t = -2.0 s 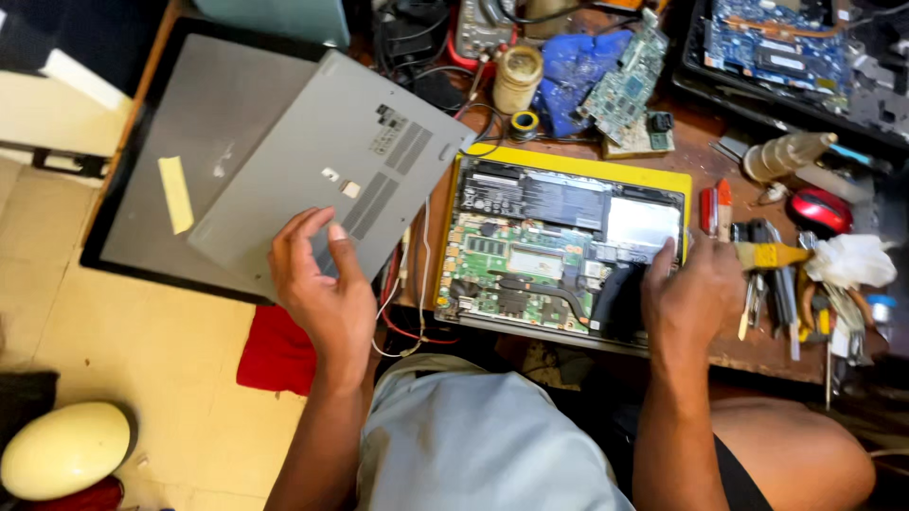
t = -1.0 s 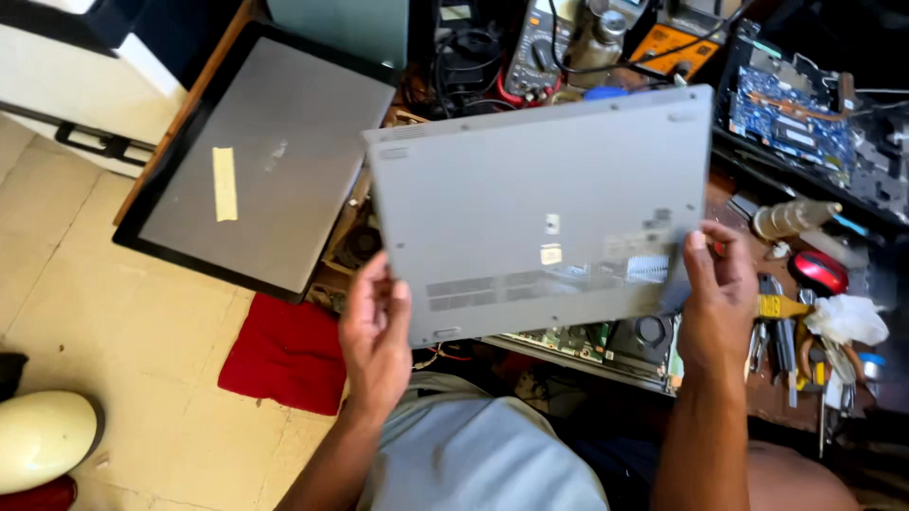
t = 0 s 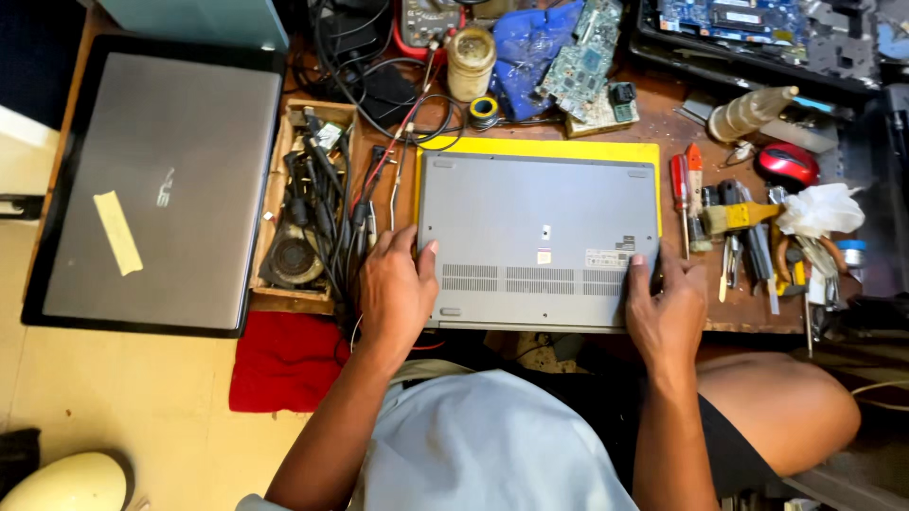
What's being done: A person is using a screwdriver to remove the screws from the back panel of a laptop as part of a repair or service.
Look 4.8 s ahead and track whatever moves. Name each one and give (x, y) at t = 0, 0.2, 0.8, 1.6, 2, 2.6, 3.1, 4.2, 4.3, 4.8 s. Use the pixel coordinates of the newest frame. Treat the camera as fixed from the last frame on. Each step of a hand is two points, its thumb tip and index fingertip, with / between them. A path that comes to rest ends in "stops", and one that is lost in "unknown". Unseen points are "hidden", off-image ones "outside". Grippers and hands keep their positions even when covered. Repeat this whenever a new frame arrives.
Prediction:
grey laptop back panel: (540, 241) (540, 243) (611, 228) (622, 248) (634, 256) (584, 235) (581, 203) (609, 243) (639, 233) (627, 213)
grey laptop body: (540, 247) (539, 246) (604, 227) (615, 240) (627, 247) (581, 232) (578, 203) (606, 256) (632, 253) (622, 229)
left hand: (434, 243)/(423, 226) (443, 222)/(419, 218) (427, 192)/(442, 198) (468, 187)/(451, 181) (635, 209)/(595, 209) (403, 233)/(424, 215) (408, 215)/(429, 201) (512, 221)/(460, 156) (666, 304)/(657, 218) (624, 266)/(623, 212)
right hand: (646, 254)/(667, 235) (632, 236)/(656, 242) (827, 209)/(746, 195) (798, 213)/(817, 210) (648, 215)/(676, 202) (797, 247)/(720, 243) (735, 237)/(693, 259) (726, 283)/(774, 258) (731, 271)/(779, 240) (755, 255)/(786, 229)

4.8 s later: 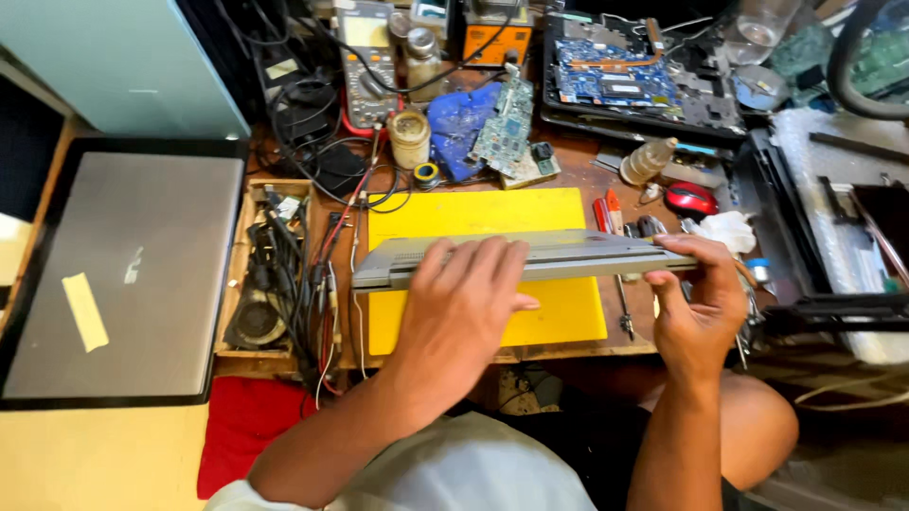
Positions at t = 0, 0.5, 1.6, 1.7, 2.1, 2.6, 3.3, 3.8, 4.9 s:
grey laptop back panel: (528, 247) (517, 233) (497, 269) (491, 268) stops
grey laptop body: (528, 261) (518, 243) (497, 272) (491, 269) stops
red-handled screwdriver: (605, 224) (605, 224) (605, 224) (605, 224) (605, 224) (605, 224) (605, 224) (717, 242) (688, 278)
left hand: (532, 292)/(523, 247) (345, 257)/(354, 249) (373, 286)/(362, 238) (388, 282)/(367, 233) (409, 290)/(391, 242) (480, 259)/(464, 220) (541, 284)/(531, 243) (596, 319)/(603, 282) (568, 268)/(575, 272)
right hand: (642, 273)/(664, 250) (657, 241)/(676, 219) (611, 275)/(630, 229) (592, 264)/(605, 227) (560, 260)/(593, 227) (520, 226)/(517, 228) (616, 286)/(636, 292) (646, 271)/(647, 270) (620, 281)/(626, 280)

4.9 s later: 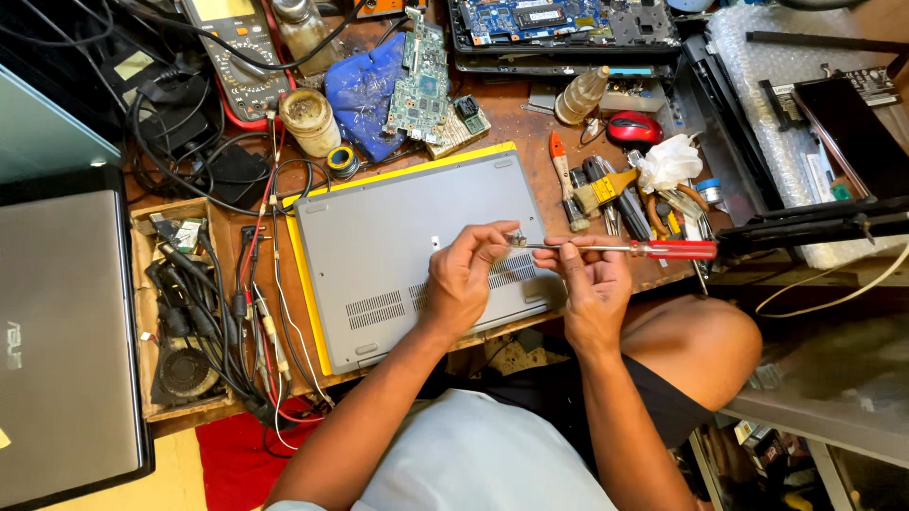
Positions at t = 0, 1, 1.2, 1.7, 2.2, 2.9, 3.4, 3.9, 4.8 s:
red-handled screwdriver: (625, 248) (679, 256) (665, 262) (641, 272) (628, 286) (656, 277) (658, 280) (665, 272) (699, 268)
left hand: (505, 245)/(513, 250) (513, 252)/(527, 230) (531, 274)/(541, 238) (536, 278)/(546, 256) (582, 298)/(576, 300) (583, 290)/(604, 295) (581, 288)/(600, 301) (594, 287)/(615, 291) (549, 296)/(562, 261)
right hand: (563, 247)/(569, 244) (630, 255)/(615, 259) (615, 272)/(610, 285) (589, 287)/(593, 294) (576, 281)/(602, 303) (603, 268)/(629, 283) (599, 265)/(649, 271) (603, 274)/(633, 270) (623, 276)/(645, 246)

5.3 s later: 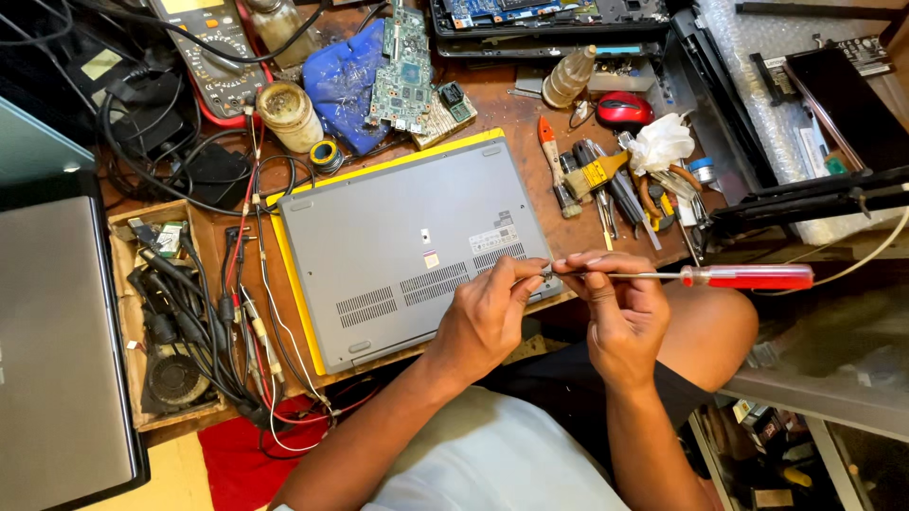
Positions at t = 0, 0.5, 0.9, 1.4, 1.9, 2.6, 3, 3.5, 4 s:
red-handled screwdriver: (682, 277) (689, 300) (668, 310) (518, 276) (346, 326) (296, 368) (288, 373) (279, 388) (282, 391)
left hand: (540, 280)/(540, 273) (506, 262)/(519, 265) (500, 267)/(512, 269) (391, 287)/(406, 284) (256, 383)/(266, 363) (323, 360)/(326, 364) (329, 371)/(300, 356) (329, 378)/(306, 348) (305, 376)/(311, 349)
right hand: (598, 267)/(595, 270) (596, 278)/(596, 279) (576, 281)/(575, 282) (434, 285)/(434, 285) (315, 372)/(312, 375) (273, 431)/(266, 372) (268, 408)/(301, 361) (252, 426)/(277, 379) (266, 417)/(262, 380)

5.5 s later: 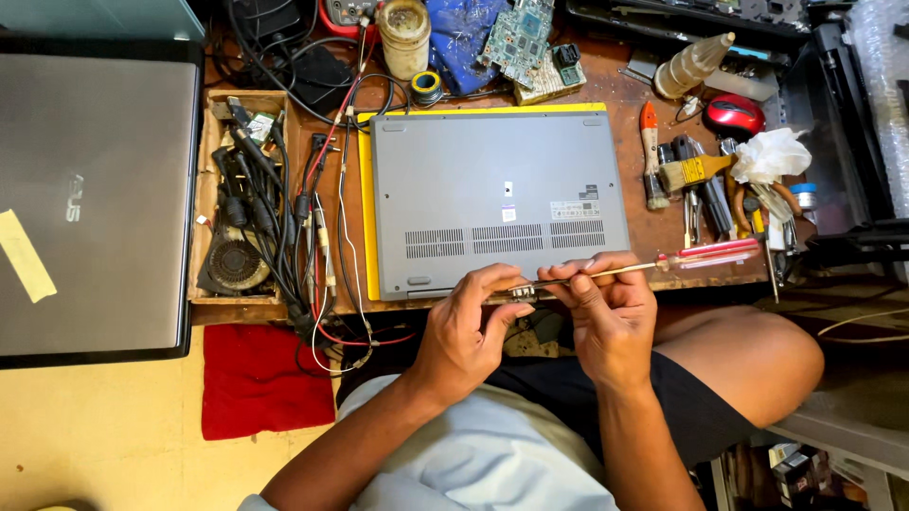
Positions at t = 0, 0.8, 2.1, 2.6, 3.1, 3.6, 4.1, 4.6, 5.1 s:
red-handled screwdriver: (656, 263) (638, 299) (663, 282) (669, 281) (628, 262) (570, 225) (591, 245) (570, 238) (585, 235)
left hand: (524, 301)/(515, 266) (511, 283)/(518, 288) (506, 265)/(514, 266) (506, 269)/(515, 273) (486, 260)/(510, 243) (533, 258)/(535, 262) (549, 270)/(550, 255) (548, 268)/(553, 247) (520, 264)/(558, 265)
right hand: (580, 275)/(590, 273) (550, 280)/(559, 286) (598, 271)/(606, 274) (591, 270)/(598, 274) (552, 262)/(554, 272) (530, 254)/(559, 237) (537, 240)/(598, 238) (546, 245)/(607, 222) (566, 242)/(573, 231)

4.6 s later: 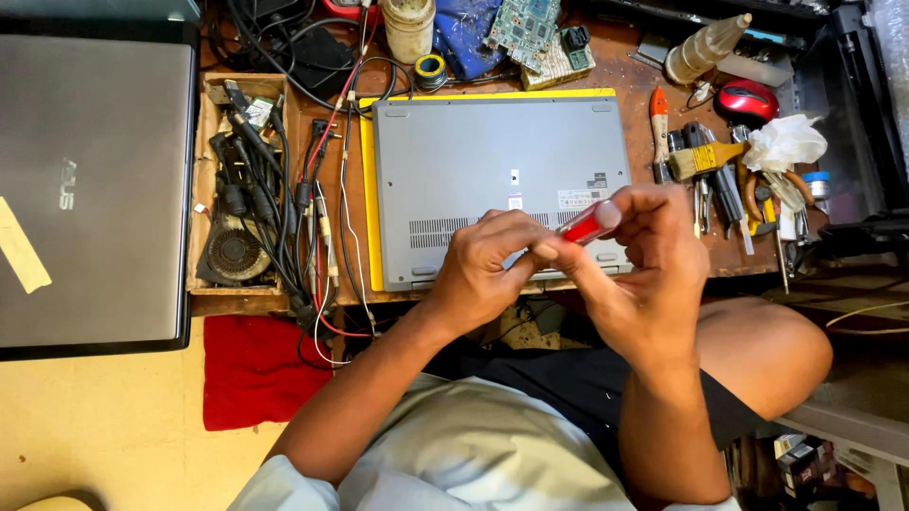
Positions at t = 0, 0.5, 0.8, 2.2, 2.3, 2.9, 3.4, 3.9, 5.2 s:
red-handled screwdriver: (579, 227) (595, 224) (663, 206) (678, 209) (670, 208) (654, 209) (628, 141) (545, 93) (684, 99)
left hand: (553, 258)/(560, 237) (526, 254)/(565, 256) (494, 256)/(522, 238) (533, 226)/(538, 225) (518, 220)/(523, 221) (481, 209)/(477, 209) (477, 203)/(477, 175) (533, 155)/(532, 154) (546, 167)/(542, 136)
right hand: (554, 234)/(618, 211) (575, 232)/(583, 220) (707, 198)/(719, 180) (610, 210)/(619, 206) (598, 207)/(606, 205) (580, 204)/(586, 207) (569, 155)/(561, 154) (517, 143)/(547, 136) (692, 81)/(710, 66)

